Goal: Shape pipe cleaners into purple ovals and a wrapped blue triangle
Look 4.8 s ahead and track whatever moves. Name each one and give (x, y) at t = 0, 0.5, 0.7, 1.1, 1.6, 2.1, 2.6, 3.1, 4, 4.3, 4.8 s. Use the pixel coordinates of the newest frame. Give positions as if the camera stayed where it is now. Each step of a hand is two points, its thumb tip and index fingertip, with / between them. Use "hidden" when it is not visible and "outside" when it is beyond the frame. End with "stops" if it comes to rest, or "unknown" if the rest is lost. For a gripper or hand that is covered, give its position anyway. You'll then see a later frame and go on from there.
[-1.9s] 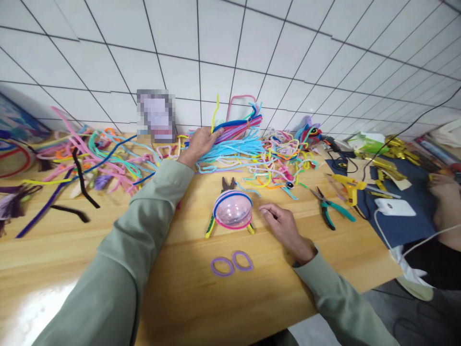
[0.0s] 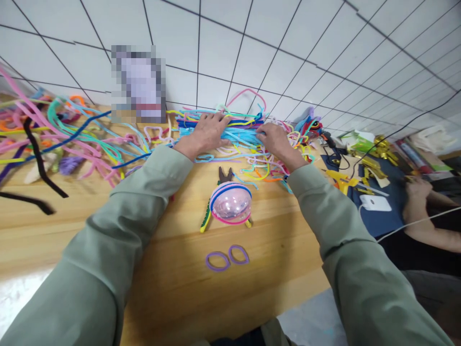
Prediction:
light blue pipe cleaner: hidden hidden hidden hidden hidden (262, 131) (317, 127) (294, 176) outside outside (282, 293)
light blue pipe cleaner: hidden hidden hidden hidden hidden (262, 129) (320, 124) (301, 167) outside outside (286, 292)
left hand: (228, 142)/(233, 120) (224, 137)/(231, 119) (225, 140)/(229, 118) (227, 137)/(229, 118) (226, 138)/(228, 118) (226, 135)/(227, 118) (232, 140)/(223, 114) (215, 138)/(202, 125) outside outside outside
right hand: (259, 135)/(254, 133) (257, 134)/(254, 132) (257, 134)/(254, 130) (258, 132)/(256, 135) (259, 133)/(256, 136) (305, 129)/(303, 134) (371, 166)/(361, 173) (389, 244)/(373, 249) outside/(321, 285) (311, 300)/(292, 282) (324, 224)/(312, 234)

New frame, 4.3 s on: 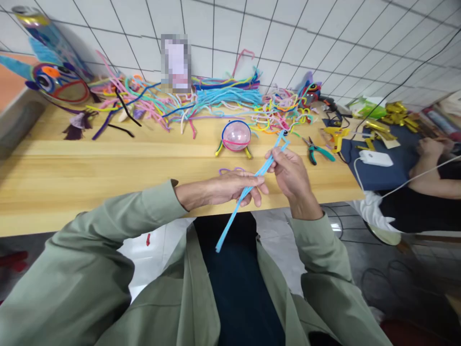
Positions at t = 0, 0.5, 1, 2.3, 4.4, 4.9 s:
light blue pipe cleaner: (246, 191) (265, 175) (259, 187) (244, 165) (241, 156) (241, 157)
light blue pipe cleaner: (244, 190) (268, 173) (289, 191) (250, 162) (250, 152) (250, 153)
clear pink ball with blue and pink trim: (236, 136) (236, 136) (236, 136) (233, 121) (232, 112) (232, 112)
yellow and green handled pliers: (220, 149) (220, 149) (220, 149) (219, 130) (217, 121) (216, 122)
left hand: (270, 181)/(264, 195) (259, 198)/(254, 211) (214, 159)/(212, 158) (225, 136)/(219, 132) unknown
right hand: (272, 146)/(269, 160) (295, 132)/(292, 148) (264, 146)/(263, 155) (247, 127)/(251, 136) (247, 119)/(245, 133) (248, 119)/(245, 133)

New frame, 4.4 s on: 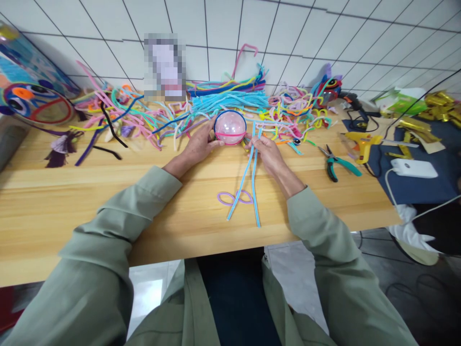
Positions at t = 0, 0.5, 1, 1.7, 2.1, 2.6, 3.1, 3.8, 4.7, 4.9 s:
light blue pipe cleaner: (244, 176) (244, 176) (248, 177) (272, 187) (250, 179) (239, 159) (252, 152) (246, 162) stops
light blue pipe cleaner: (254, 179) (254, 179) (255, 179) (279, 201) (286, 174) (291, 178) stops
yellow and green handled pliers: (214, 136) (214, 136) (213, 138) (212, 142) (211, 146) stops
right hand: (250, 133)/(248, 147) (251, 133)/(248, 147) (256, 130)/(254, 143) (241, 157)/(249, 170) (260, 152)/(263, 155) (226, 160)/(226, 164) (246, 152)/(243, 155) (235, 164)/(232, 165) stops

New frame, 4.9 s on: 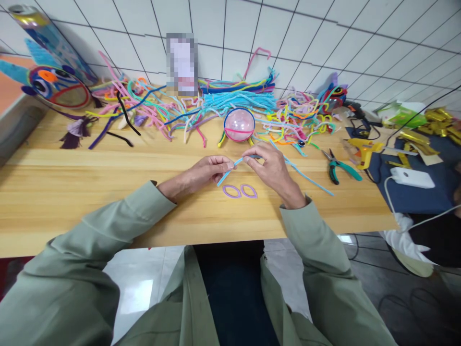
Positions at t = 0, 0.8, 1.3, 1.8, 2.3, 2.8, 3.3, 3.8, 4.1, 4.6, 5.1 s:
light blue pipe cleaner: (254, 157) (253, 157) (253, 159) (248, 175) (243, 178) stops
left hand: (237, 168)/(233, 170) (236, 165)/(229, 171) (236, 164)/(229, 168) (234, 157)/(225, 164) (232, 154)/(224, 162) (229, 149)/(221, 158) (229, 149)/(220, 158) (229, 147)/(219, 158) (227, 146)/(217, 157) (229, 153)/(231, 150) (230, 153)/(224, 157)
right hand: (243, 157)/(242, 159) (242, 157)/(240, 158) (241, 157)/(239, 160) (234, 158)/(235, 162) stops

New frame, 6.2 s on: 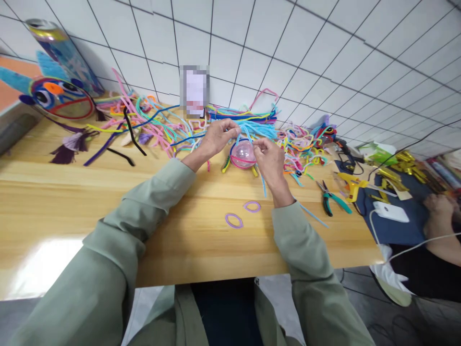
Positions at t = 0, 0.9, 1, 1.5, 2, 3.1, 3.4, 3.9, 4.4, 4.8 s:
light blue pipe cleaner: (258, 159) (253, 145) (252, 145) (253, 143) (250, 163) (268, 223) (260, 224) (259, 221) (257, 218) (257, 216)
left hand: (239, 130)/(237, 134) (242, 133)/(236, 136) (242, 133)/(236, 136) (245, 131)/(238, 133) (258, 138)/(242, 144) (258, 195)/(235, 189) (252, 195)/(237, 190) (249, 192)/(238, 193) stops
right hand: (254, 146)/(250, 145) (254, 145)/(246, 143) (255, 144)/(246, 143) (257, 143)/(250, 141) (258, 155)/(256, 149) (252, 184)/(244, 174) (245, 185)/(242, 176) (245, 188)/(240, 181) stops

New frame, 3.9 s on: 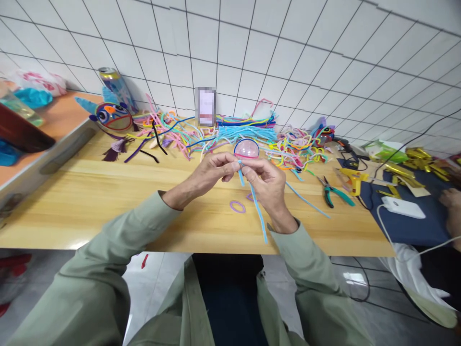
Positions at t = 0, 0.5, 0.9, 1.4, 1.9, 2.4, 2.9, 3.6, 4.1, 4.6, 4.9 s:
light blue pipe cleaner: (253, 192) (252, 191) (252, 190) (253, 175) (255, 178) (255, 173) (254, 177) (267, 153) (269, 152) (263, 157) (258, 156)
left hand: (242, 165)/(237, 172) (243, 166)/(236, 174) (244, 166)/(235, 175) (237, 156)/(229, 166) (247, 176)/(237, 168) (243, 176)/(235, 177) (244, 176)/(235, 174) (241, 164)/(238, 169) (245, 171)/(238, 177) (249, 178)/(243, 182) (250, 181)/(244, 184)
right hand: (242, 167)/(238, 164) (240, 168)/(237, 166) (241, 168)/(238, 166) (244, 167)/(244, 166) (244, 167)/(243, 168) (248, 168)/(246, 166) (244, 169)/(242, 170) (244, 163)/(244, 164) (242, 172)/(245, 177) (247, 163)/(247, 170) (247, 163)/(246, 171)

